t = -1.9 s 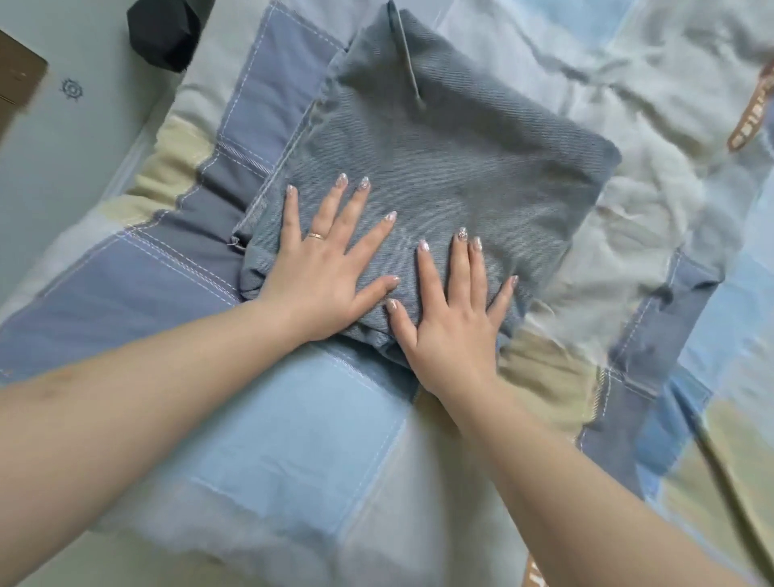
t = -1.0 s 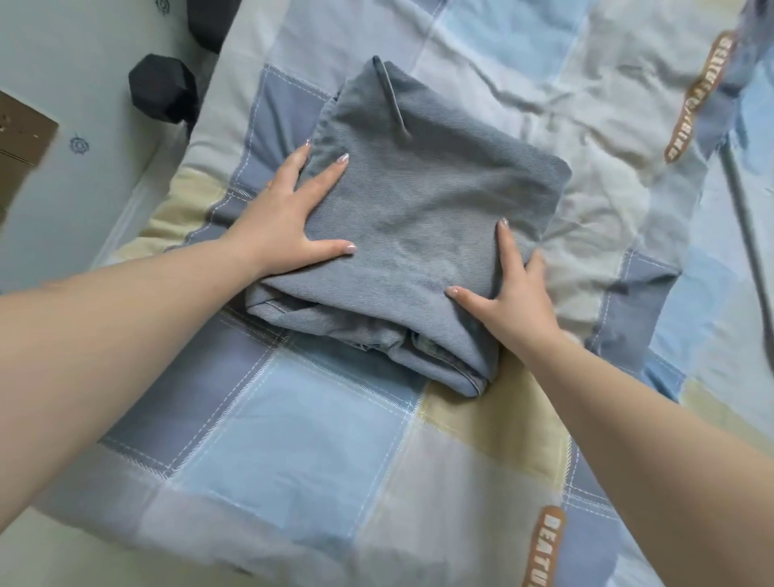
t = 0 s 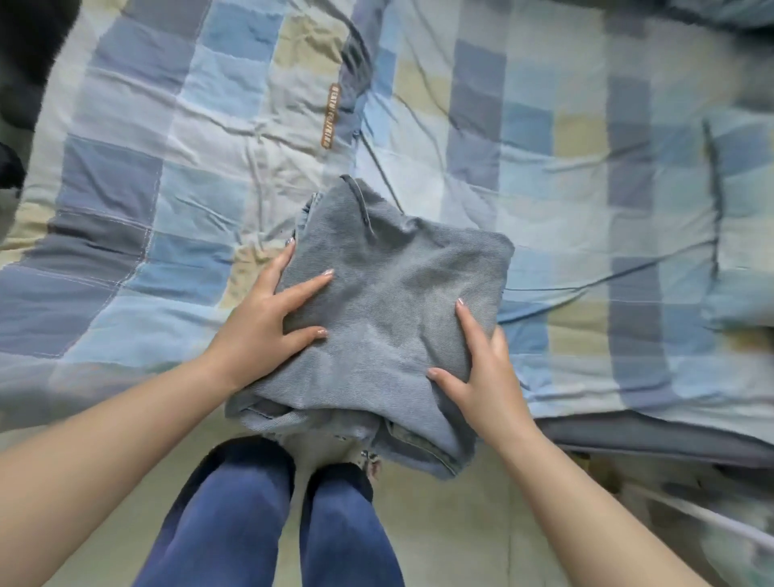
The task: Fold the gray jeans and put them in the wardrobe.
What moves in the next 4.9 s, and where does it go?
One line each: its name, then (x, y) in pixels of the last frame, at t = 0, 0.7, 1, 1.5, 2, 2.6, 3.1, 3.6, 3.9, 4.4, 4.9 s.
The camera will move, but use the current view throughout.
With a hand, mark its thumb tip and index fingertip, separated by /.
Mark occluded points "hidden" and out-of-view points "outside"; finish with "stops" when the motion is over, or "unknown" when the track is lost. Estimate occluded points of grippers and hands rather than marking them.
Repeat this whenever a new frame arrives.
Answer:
folded gray jeans: (381, 324) outside outside outside outside outside outside outside outside outside outside
left hand: (322, 331)/(323, 265) outside outside outside unknown
right hand: (425, 367)/(457, 295) outside outside unknown

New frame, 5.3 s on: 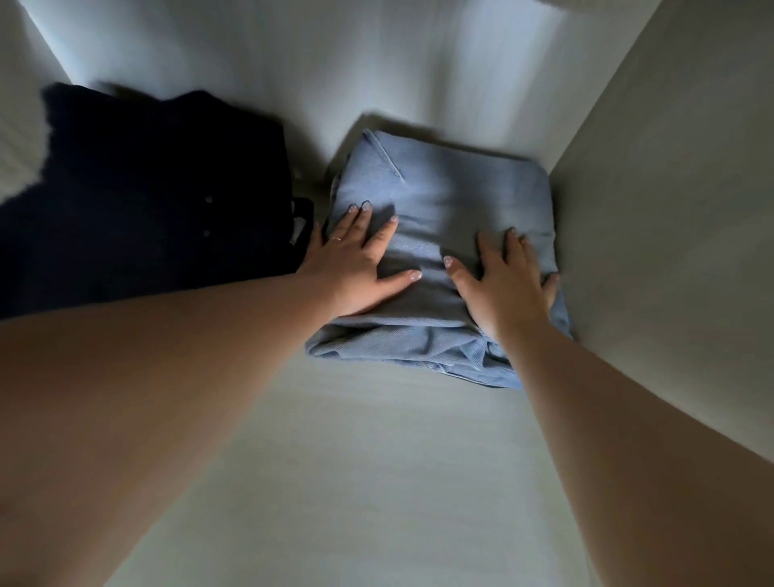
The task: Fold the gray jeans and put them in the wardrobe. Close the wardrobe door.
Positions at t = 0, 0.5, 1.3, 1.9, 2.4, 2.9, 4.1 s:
left hand: (417, 274)/(392, 212) (374, 321)/(365, 307) unknown
right hand: (451, 257)/(481, 232) (465, 337)/(492, 299) unknown

